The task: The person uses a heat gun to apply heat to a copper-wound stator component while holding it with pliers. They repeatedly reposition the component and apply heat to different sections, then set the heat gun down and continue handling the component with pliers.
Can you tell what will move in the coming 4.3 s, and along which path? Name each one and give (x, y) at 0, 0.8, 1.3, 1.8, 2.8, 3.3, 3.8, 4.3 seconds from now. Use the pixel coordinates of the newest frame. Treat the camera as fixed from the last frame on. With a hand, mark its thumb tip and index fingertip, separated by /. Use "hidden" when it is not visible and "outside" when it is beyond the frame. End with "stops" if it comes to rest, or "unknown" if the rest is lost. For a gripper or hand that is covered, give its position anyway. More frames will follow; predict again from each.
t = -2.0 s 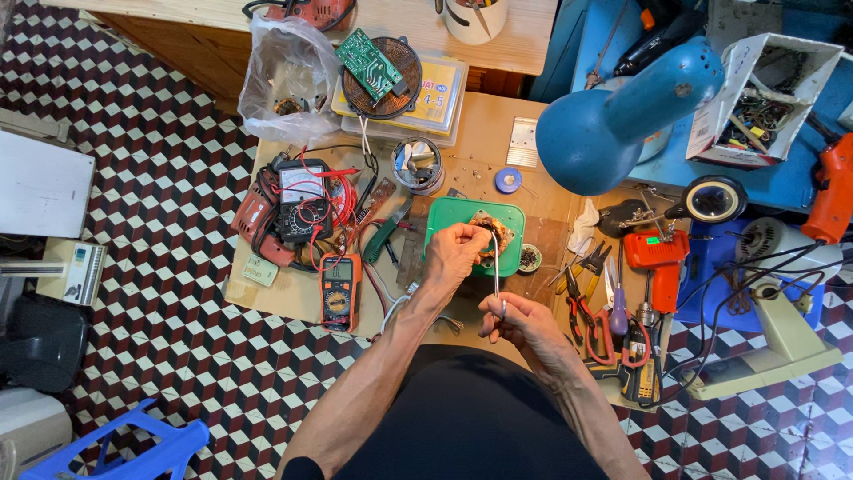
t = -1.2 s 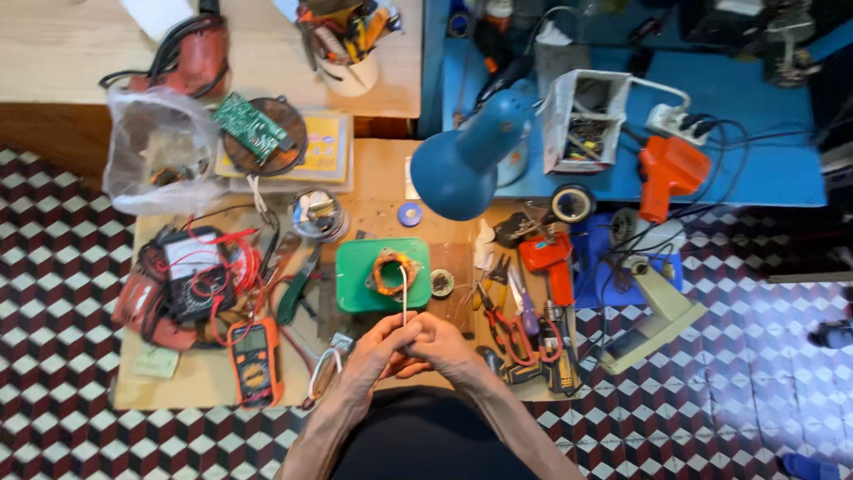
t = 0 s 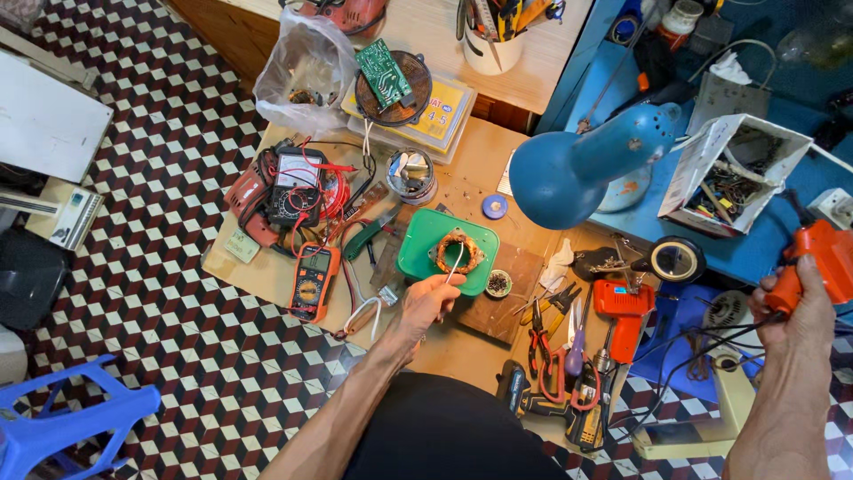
orange soldering heat gun: (821, 261) (554, 306) (537, 304) stops
left hand: (454, 291)/(463, 281) (456, 266)/(457, 253) (452, 261)/(459, 257) (446, 256)/(457, 262) (447, 256)/(456, 259) (446, 253)/(460, 259) (446, 250)/(455, 270) (447, 258)/(458, 251)
right hand: (810, 262)/(789, 264) (511, 319)/(521, 312) (496, 313)/(505, 309) stops

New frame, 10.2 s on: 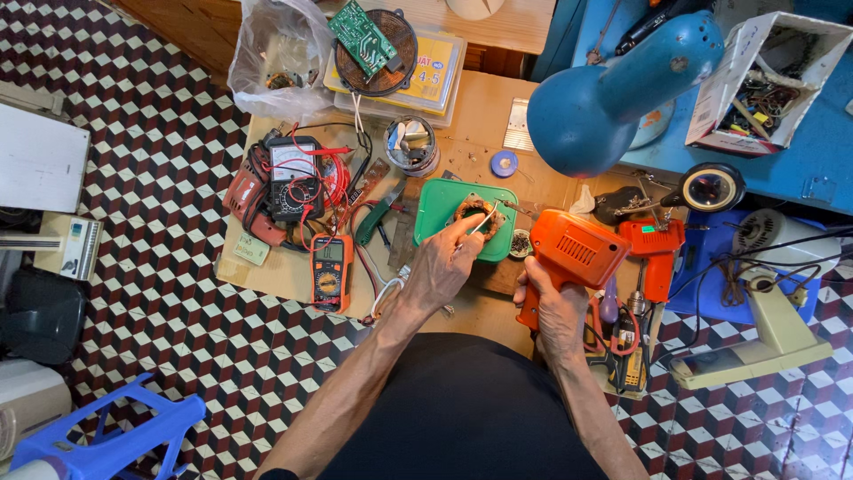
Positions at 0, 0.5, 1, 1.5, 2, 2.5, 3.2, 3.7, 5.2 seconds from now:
orange soldering heat gun: (577, 251) (577, 251) (579, 252) (576, 254) (579, 257) (580, 259) (582, 262) (583, 270) (583, 280)
left hand: (477, 235)/(479, 221) (477, 249)/(478, 218) (464, 233)/(473, 217) (474, 234)/(477, 218) (469, 234)/(476, 218) (479, 253)/(473, 222) (464, 233)/(471, 219) (459, 232)/(466, 219) (458, 241)/(461, 236)
right hand: (531, 261)/(532, 258) (531, 262)/(532, 260) (532, 262)/(533, 260) (529, 265)/(529, 263) (531, 267)/(532, 264) (532, 268)/(534, 263) (536, 271)/(536, 266) (538, 278)/(539, 273) (534, 290)/(539, 284)

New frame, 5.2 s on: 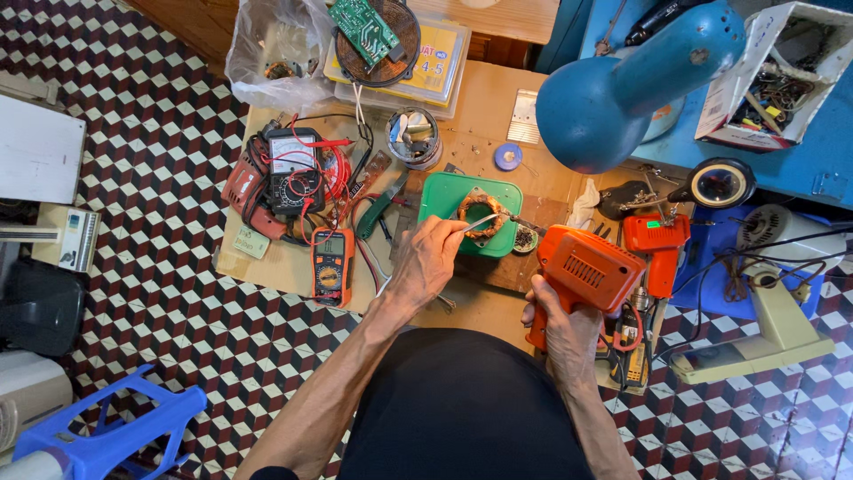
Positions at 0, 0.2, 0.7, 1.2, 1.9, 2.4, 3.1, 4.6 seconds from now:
orange soldering heat gun: (588, 271) (589, 271) (590, 271) (587, 269) (616, 292) (577, 281) (599, 278) (586, 266)
metal forceps pliers: (475, 224) (475, 227) (475, 228) (477, 229) (476, 227) (472, 229) (473, 238) (473, 247)
left hand: (460, 232)/(463, 226) (462, 234)/(465, 228) (462, 239)/(465, 227) (463, 240)/(463, 232) (461, 241)/(461, 230) (458, 233)/(458, 226) (468, 245)/(479, 240) (475, 245)/(482, 236)
right hand: (538, 281)/(543, 275) (539, 282)/(546, 274) (541, 280)/(547, 274) (538, 281)/(542, 273) (564, 299)/(575, 291) (544, 300)/(565, 281) (553, 287)/(564, 274) (540, 276)/(542, 271)

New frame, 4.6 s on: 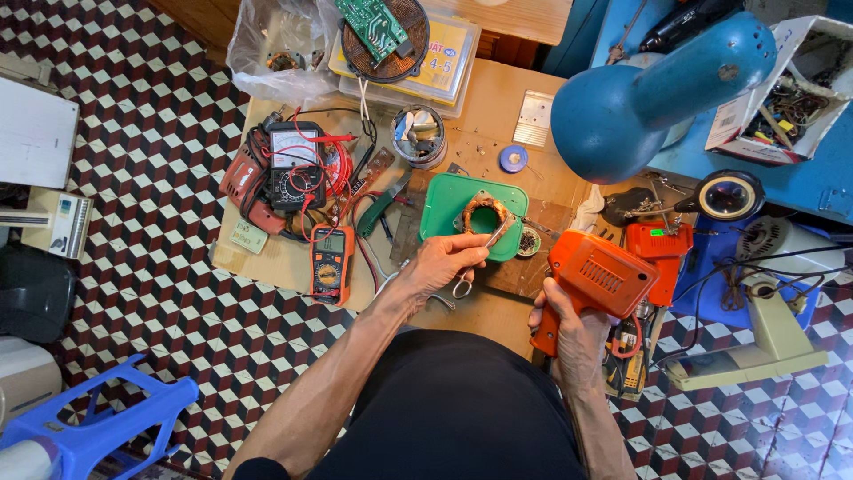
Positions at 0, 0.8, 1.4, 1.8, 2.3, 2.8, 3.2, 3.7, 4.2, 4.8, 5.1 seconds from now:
metal forceps pliers: (481, 251) (485, 248) (485, 242) (482, 236) (482, 228) stops
left hand: (484, 250)/(491, 240) (480, 245)/(495, 244) (482, 250)/(487, 238) (471, 247)/(477, 230) (467, 245)/(476, 226) (467, 242)/(477, 223) (468, 239)/(475, 222) (477, 243)/(471, 230) (479, 236)/(476, 230) stops

